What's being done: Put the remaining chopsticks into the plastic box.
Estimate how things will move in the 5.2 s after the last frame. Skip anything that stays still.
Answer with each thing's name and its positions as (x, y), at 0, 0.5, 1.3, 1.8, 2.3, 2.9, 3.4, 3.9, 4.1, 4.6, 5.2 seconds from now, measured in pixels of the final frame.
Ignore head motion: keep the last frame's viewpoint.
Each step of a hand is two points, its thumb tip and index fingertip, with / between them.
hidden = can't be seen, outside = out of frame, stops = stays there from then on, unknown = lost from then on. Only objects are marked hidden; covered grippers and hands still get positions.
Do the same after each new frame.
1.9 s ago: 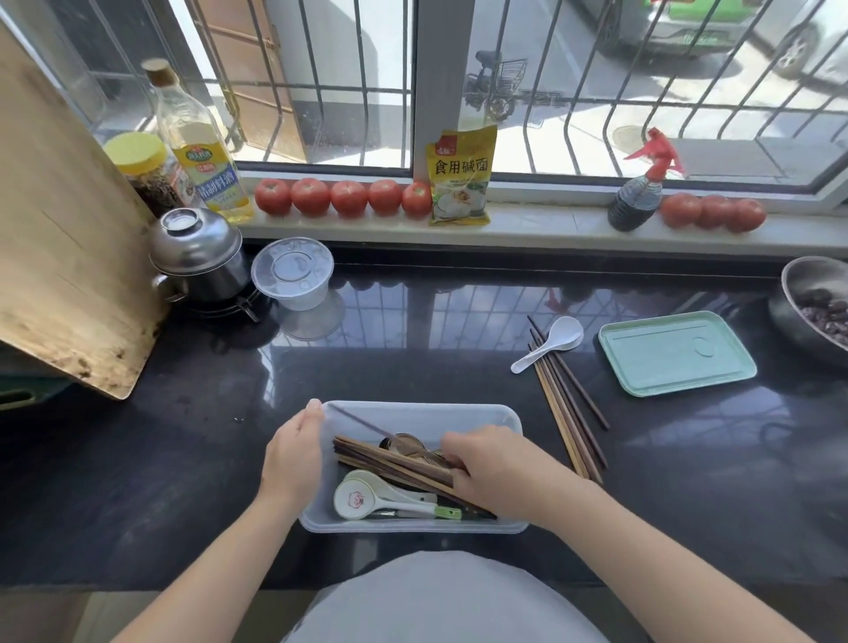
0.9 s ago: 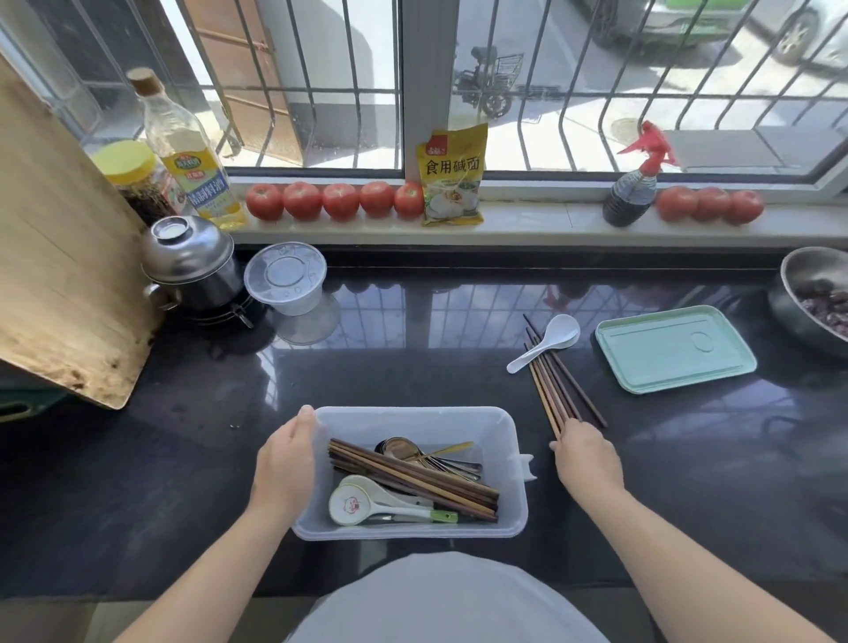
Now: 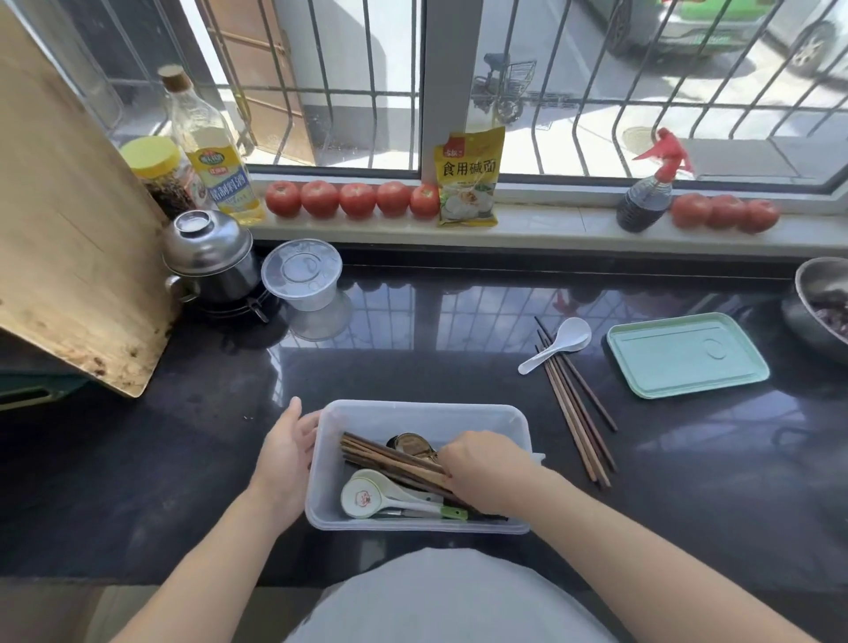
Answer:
clear plastic box: (419, 465) (424, 468) (424, 468) (422, 469) (438, 465) stops
white rice paddle: (560, 343) (565, 340) (550, 317) (468, 361) stops
small white soup spoon: (556, 347) (561, 344) (552, 316) (468, 361) stops
brown wooden chopstick: hidden hidden hidden (547, 358) (561, 368) (431, 462) hidden hidden hidden hidden hidden
dark wooden chopstick: hidden hidden hidden hidden hidden (578, 414) (568, 412) (470, 390) (427, 470) hidden hidden
brown wooden chopstick: hidden hidden hidden hidden hidden hidden hidden hidden (584, 415) (571, 378) (559, 418)
left hand: (296, 397)/(341, 417) (329, 404)/(342, 429) (326, 401)/(348, 426) (325, 405)/(343, 432) (337, 404)/(361, 425) (339, 396)/(367, 419) (338, 397)/(365, 415) (341, 399)/(365, 426) (340, 399)/(370, 423) stops
right hand: (464, 464)/(468, 475) (540, 366)/(535, 358) (544, 361)/(536, 357) (528, 393)/(540, 385) (563, 381)/(565, 384) (459, 447)/(470, 455) (581, 433)/(589, 438) (477, 404)/(475, 408) (472, 467)/(471, 474) (565, 393)/(573, 398) (573, 436)/(581, 444)

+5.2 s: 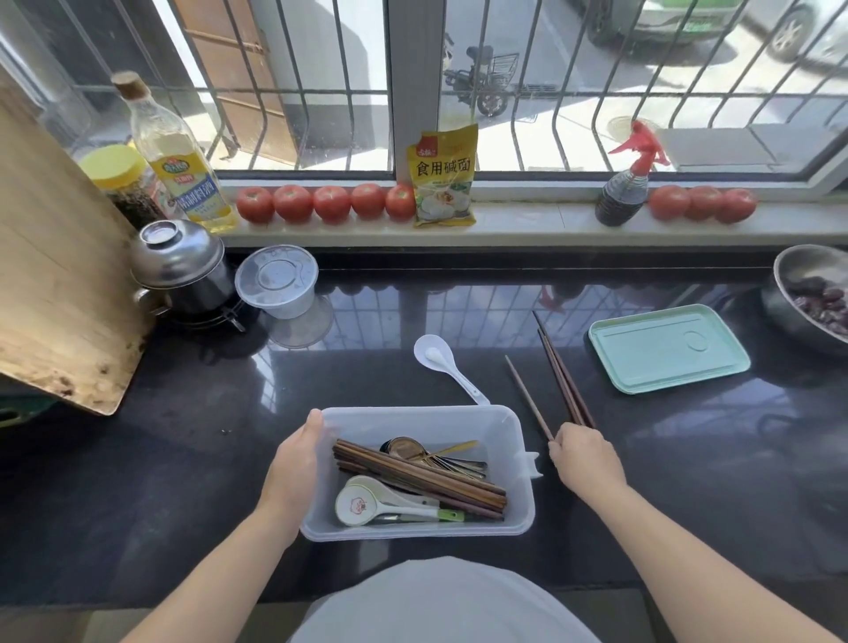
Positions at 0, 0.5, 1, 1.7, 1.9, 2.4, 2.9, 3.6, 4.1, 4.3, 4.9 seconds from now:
brown wooden chopstick: (541, 419) (408, 486) hidden hidden hidden hidden hidden hidden hidden hidden hidden
dark wooden chopstick: hidden (565, 395) (562, 385) (557, 371) (466, 405) (423, 475) hidden hidden hidden hidden hidden
dark wooden chopstick: hidden (551, 400) (551, 400) (551, 400) (551, 400) (551, 400) (551, 400) (404, 416) (407, 461) hidden hidden
right hand: (555, 437)/(564, 444) (460, 484)/(468, 491) (527, 385)/(531, 392) (577, 411)/(576, 415) (486, 422)/(473, 421) (516, 496)/(512, 502) (511, 405)/(512, 417) (462, 438)/(463, 444) (446, 466)/(460, 468) (538, 371)/(533, 364) (579, 409)/(584, 409)

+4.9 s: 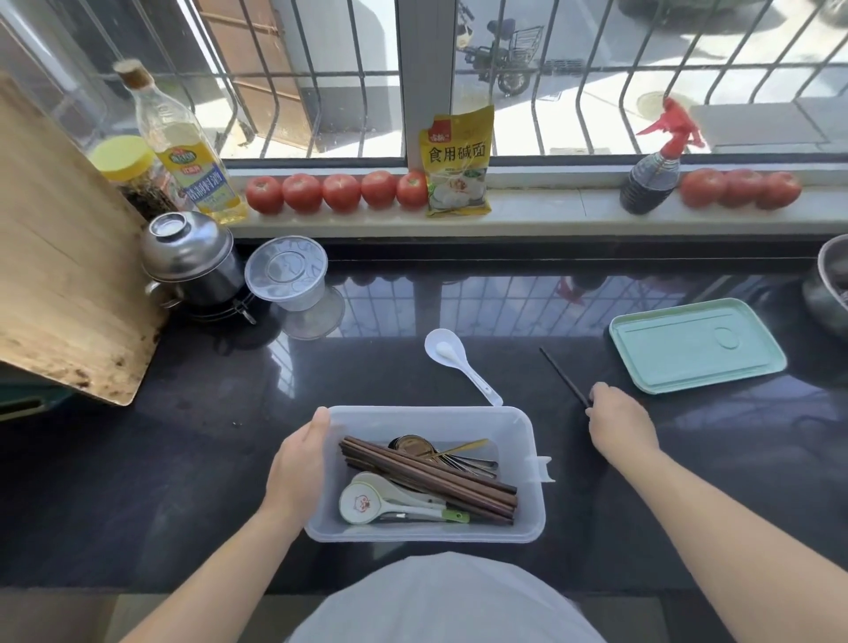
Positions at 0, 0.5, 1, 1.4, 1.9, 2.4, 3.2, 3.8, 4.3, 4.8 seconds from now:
white rice paddle: (458, 361) (458, 361) (458, 361) (458, 361) (458, 361) (458, 361) (458, 361) (458, 361) (485, 288) (445, 438)
small white soup spoon: (458, 361) (458, 361) (458, 361) (458, 361) (460, 359) (445, 324) (424, 450) (447, 456) (447, 456) hidden
dark wooden chopstick: (580, 395) (393, 420) hidden hidden hidden hidden hidden hidden hidden hidden
right hand: (596, 409)/(601, 409) (432, 433)/(427, 441) (462, 381)/(464, 392) (485, 371)/(493, 371) (482, 358)/(481, 358) (453, 330)/(459, 343) (470, 465)/(442, 464) (496, 390)/(507, 382) (483, 338)/(486, 340) (478, 478)/(483, 477)

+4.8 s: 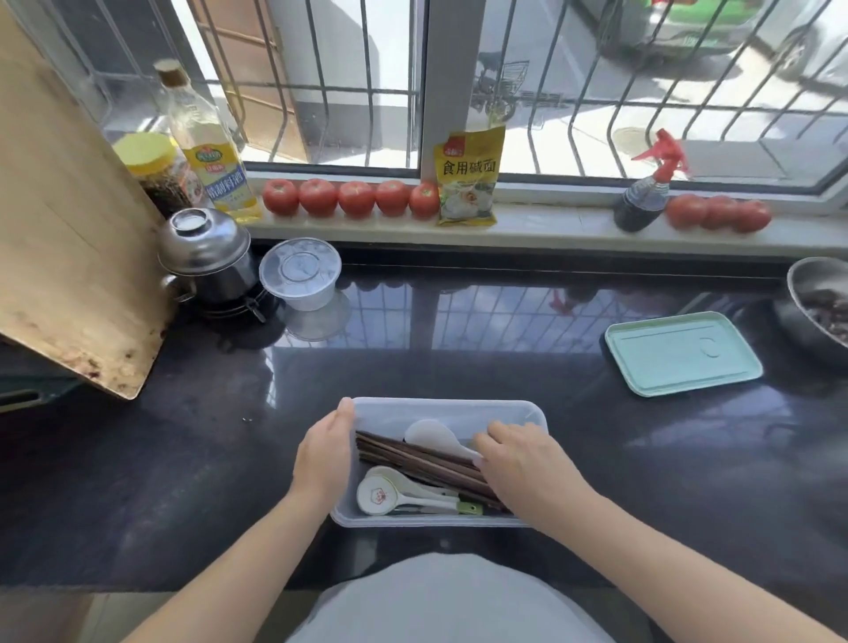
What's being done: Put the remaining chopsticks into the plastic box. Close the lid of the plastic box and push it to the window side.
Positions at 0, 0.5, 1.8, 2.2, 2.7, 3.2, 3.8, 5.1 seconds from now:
clear plastic box: (443, 461) (500, 463) (675, 461) (675, 461) hidden hidden (630, 510) (735, 318)
mint green lid: (684, 353) (684, 353) (602, 331) (585, 453) (556, 449) (547, 451) (550, 451) (647, 292)
white rice paddle: (443, 443) (472, 439) (472, 439) hidden hidden hidden hidden hidden
left hand: (344, 398)/(366, 423) (404, 406)/(423, 407) (563, 323)/(507, 324) (509, 402)/(504, 367) (498, 451)/(495, 414) (491, 416)/(488, 421) (489, 433)/(473, 438) (612, 290)/(609, 309)
right hand: (494, 469)/(500, 467) (601, 444)/(611, 464) (806, 359)/(789, 359) (712, 400)/(688, 393) (673, 427)/(654, 390) (644, 416)/(642, 384) (714, 437)/(712, 428) (766, 296)/(754, 323)

